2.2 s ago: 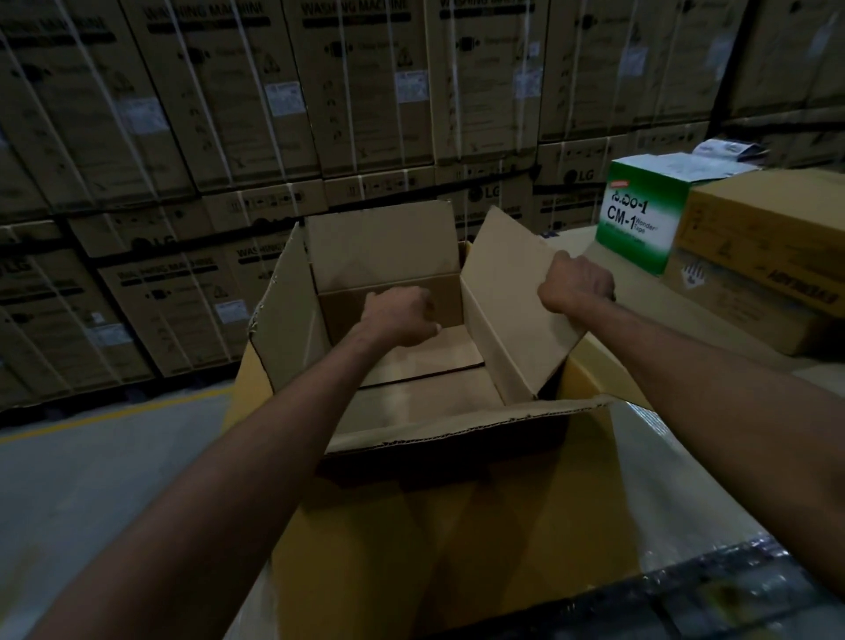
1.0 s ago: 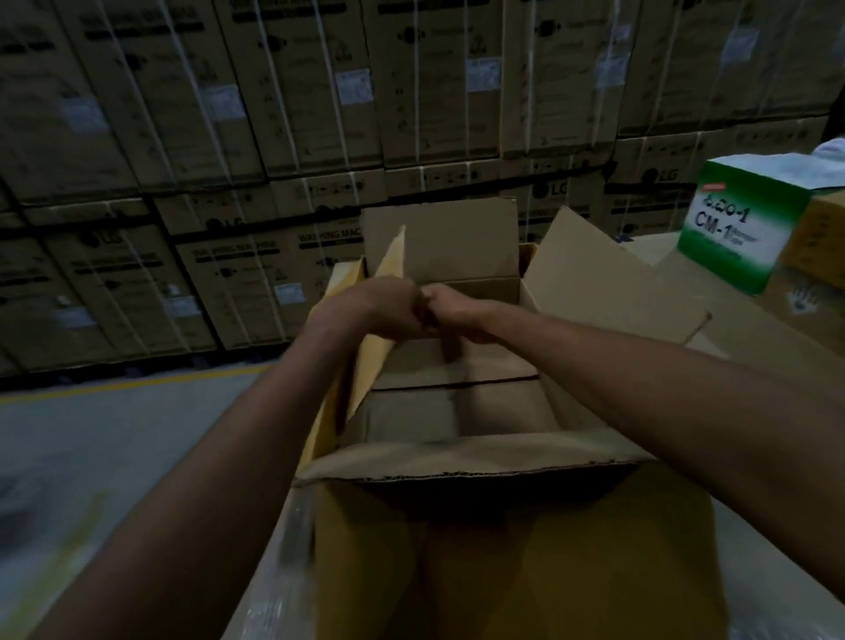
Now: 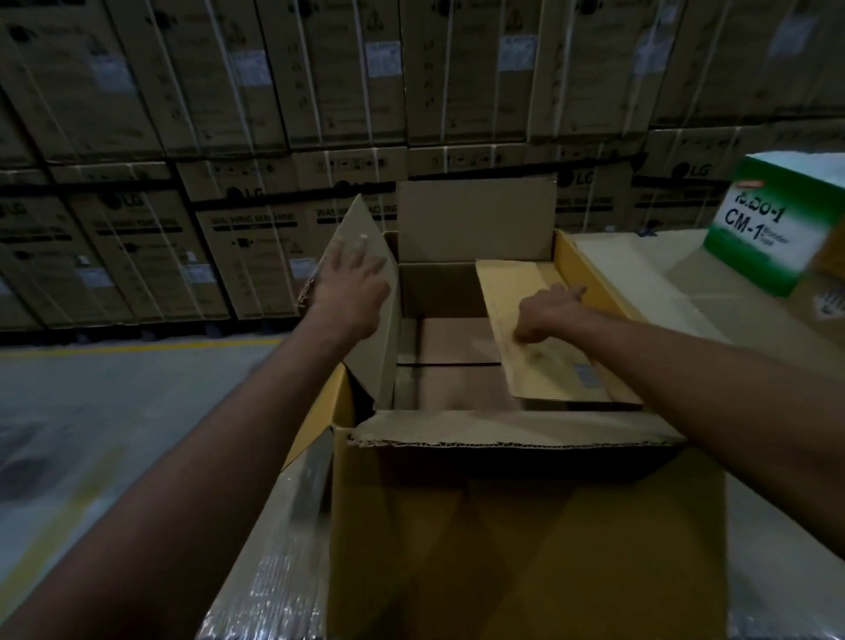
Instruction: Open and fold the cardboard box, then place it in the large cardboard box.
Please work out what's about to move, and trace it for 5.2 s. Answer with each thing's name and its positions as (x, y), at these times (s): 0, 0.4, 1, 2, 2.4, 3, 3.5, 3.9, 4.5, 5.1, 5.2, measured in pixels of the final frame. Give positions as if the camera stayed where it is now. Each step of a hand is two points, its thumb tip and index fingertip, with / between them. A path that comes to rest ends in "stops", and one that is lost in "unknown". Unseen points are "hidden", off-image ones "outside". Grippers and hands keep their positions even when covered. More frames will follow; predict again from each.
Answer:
open cardboard box with frayed flaps: (475, 356) (477, 358) (491, 347) (488, 343) (490, 333) (487, 345) (479, 354) (480, 350) (492, 342) stops
left hand: (370, 315)/(385, 293) (470, 351)/(463, 346) (543, 341)/(525, 328) unknown
right hand: (521, 332)/(537, 315) (505, 340)/(521, 331) (633, 264)/(643, 262) (695, 227)/(701, 241) (673, 283)/(700, 275) (586, 312)/(597, 282) (575, 369)/(574, 347) (539, 341)/(542, 328) (561, 292)/(565, 277) outside outside

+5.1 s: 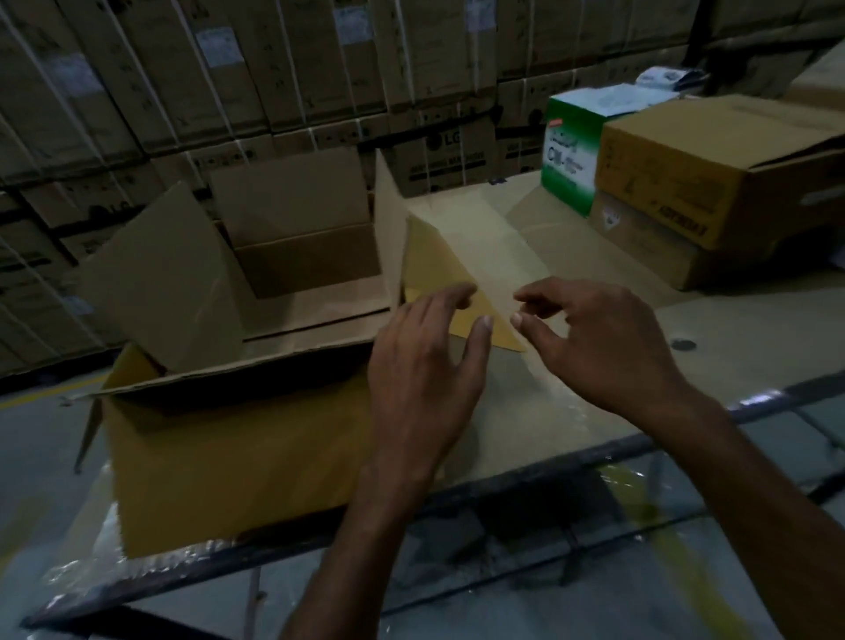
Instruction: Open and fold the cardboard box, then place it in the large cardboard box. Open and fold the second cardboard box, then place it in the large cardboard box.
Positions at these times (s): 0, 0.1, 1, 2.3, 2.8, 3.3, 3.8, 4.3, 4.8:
orange-brown box with Eveready tape: (720, 165) (720, 165) (720, 165) (684, 204) (638, 156) outside outside (193, 26) (293, 215)
left hand: (497, 321)/(482, 289) (560, 332)/(549, 298) (763, 180)/(748, 163) (778, 178)/(704, 178) (777, 222)/(678, 215) (664, 121)/(541, 91) outside outside (179, 160)/(144, 156)
right hand: (524, 316)/(523, 295) (588, 324)/(586, 303) (801, 151)/(796, 145) outside outside outside outside outside (303, 154)/(327, 146)

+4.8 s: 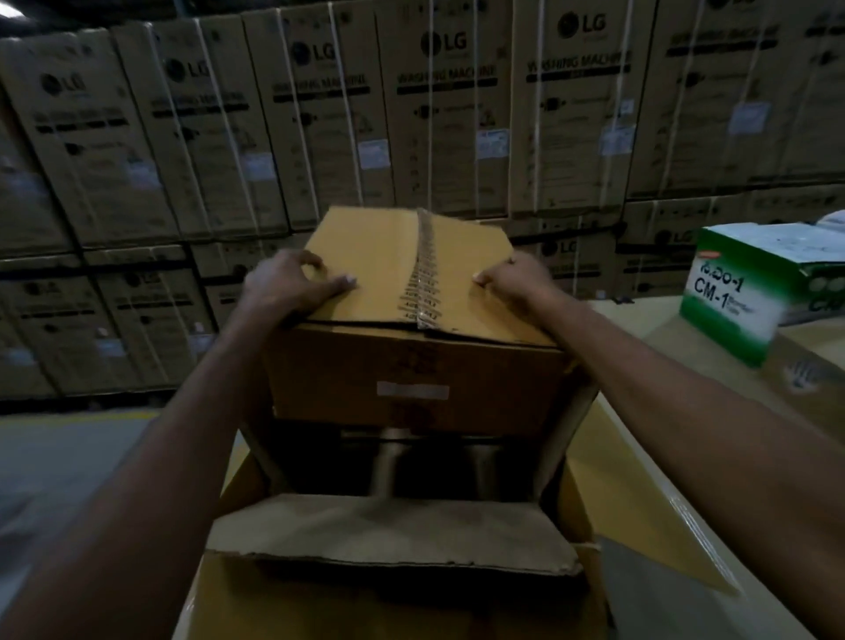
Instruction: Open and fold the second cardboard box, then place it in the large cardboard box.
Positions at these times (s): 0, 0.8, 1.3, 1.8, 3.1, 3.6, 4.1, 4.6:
orange-brown box with Eveready tape: (420, 317) (408, 407) (400, 408) (392, 410) (397, 398) (395, 406) (376, 390) (393, 424)
left hand: (355, 279)/(320, 267) (362, 426)/(346, 400) (393, 472)/(389, 446) (448, 407)/(460, 385) (282, 388)/(290, 388) (350, 406)/(356, 396) (337, 391)/(337, 397) (351, 472)/(360, 455)
right hand: (471, 281)/(493, 273) (453, 400)/(482, 384) (400, 423)/(418, 405) (444, 367)/(447, 363) (341, 390)/(306, 362) (406, 400)/(412, 408) (455, 390)/(452, 400) (475, 456)/(474, 432)

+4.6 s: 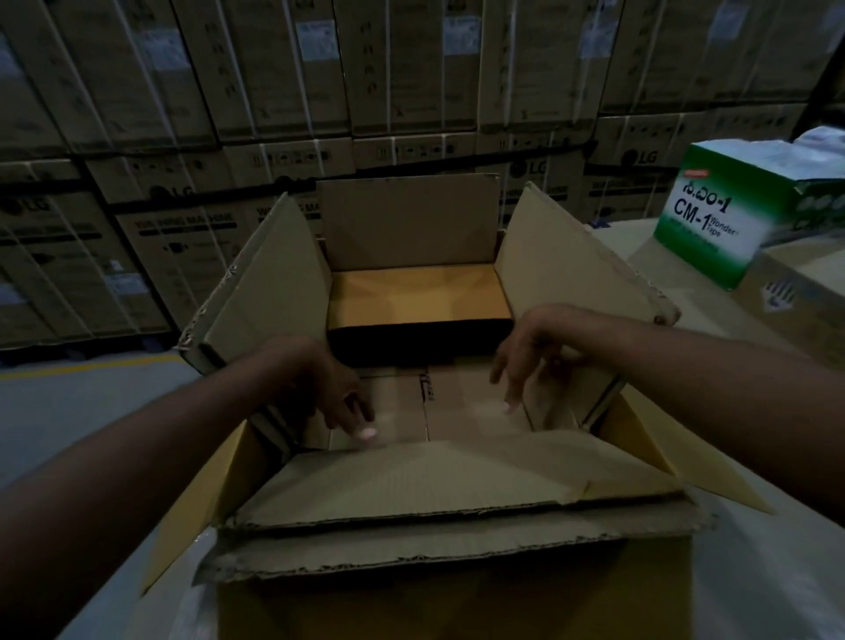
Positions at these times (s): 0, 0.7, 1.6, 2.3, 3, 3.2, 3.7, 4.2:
orange-brown box with Eveready tape: (429, 376) (432, 355) (422, 357) (427, 364) (457, 387) (495, 400) stops
left hand: (375, 434)/(371, 409) (371, 329)/(378, 279) (340, 287)/(356, 248) (368, 312)/(367, 275) (429, 331)/(410, 295) (467, 357)/(440, 335) (681, 474)/(614, 429) outside
right hand: (509, 401)/(495, 373) (476, 294)/(461, 236) (482, 286)/(469, 247) (480, 298)/(485, 291) (485, 310)/(488, 307) (498, 318)/(503, 309) (681, 421)/(662, 388) outside

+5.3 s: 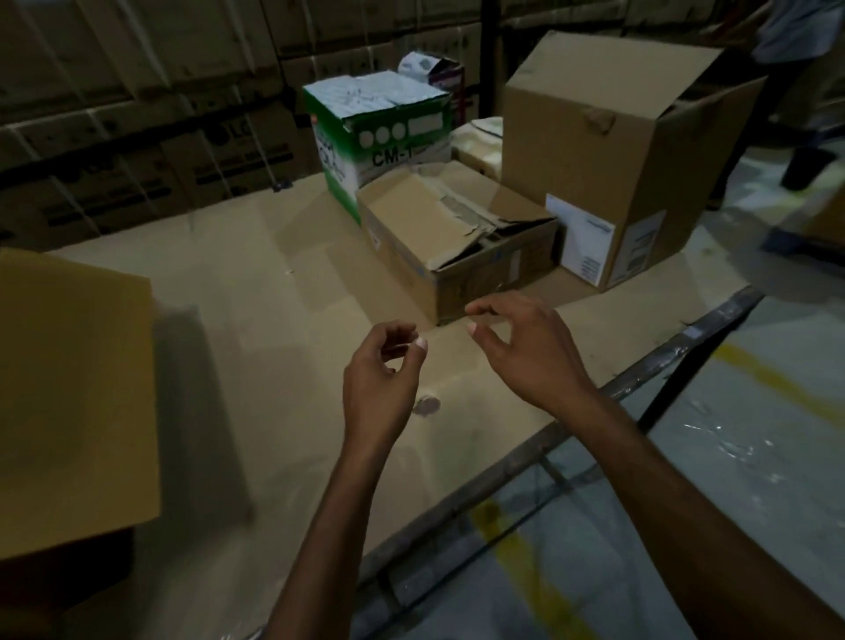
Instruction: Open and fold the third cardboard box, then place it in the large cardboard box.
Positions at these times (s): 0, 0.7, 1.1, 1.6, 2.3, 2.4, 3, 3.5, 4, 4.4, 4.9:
small brown box with torn top: (456, 235) (441, 268) (437, 273) (367, 298) (235, 201) (207, 191) outside outside outside outside (89, 398)
left hand: (419, 337)/(416, 327) (446, 222)/(431, 220) (443, 227)/(410, 224) (363, 246)/(338, 243) (183, 255)/(114, 225) (122, 236)/(44, 201) unknown
right hand: (474, 323)/(469, 311) (494, 209)/(496, 217) (480, 208)/(505, 196) (439, 213)/(452, 203) (335, 205)/(356, 139) (310, 179)/(333, 113) unknown

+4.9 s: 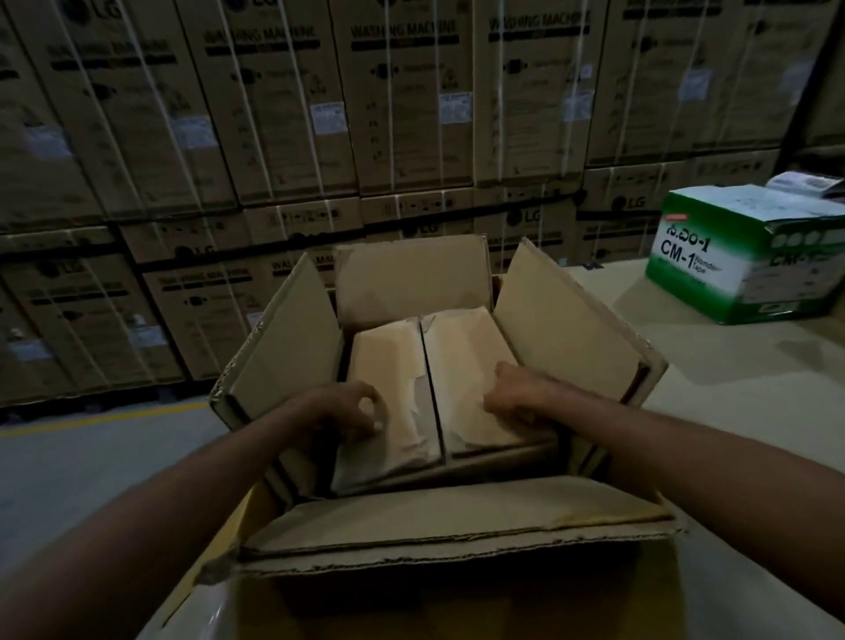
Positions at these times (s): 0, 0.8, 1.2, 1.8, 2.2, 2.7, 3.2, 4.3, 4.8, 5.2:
small brown box with torn top: (436, 399) (435, 401) (420, 409) (428, 406) (439, 392) (440, 393) (440, 393) (436, 405) (436, 400) (439, 409)
left hand: (383, 423)/(378, 398) (395, 363)/(393, 359) (298, 345)/(304, 343) (405, 420)/(420, 406) (505, 407)/(536, 353) (443, 406)/(445, 397) (413, 372)/(392, 394) (392, 392)/(399, 347) (363, 342)/(377, 307) (364, 350)/(376, 309)
right hand: (481, 399)/(503, 378) (424, 371)/(424, 377) (340, 402)/(306, 377) (441, 404)/(443, 404) (532, 338)/(528, 325) (501, 383)/(491, 385) (494, 376)/(497, 387) (457, 360)/(448, 311) (475, 340)/(459, 299) (479, 328)/(458, 296)

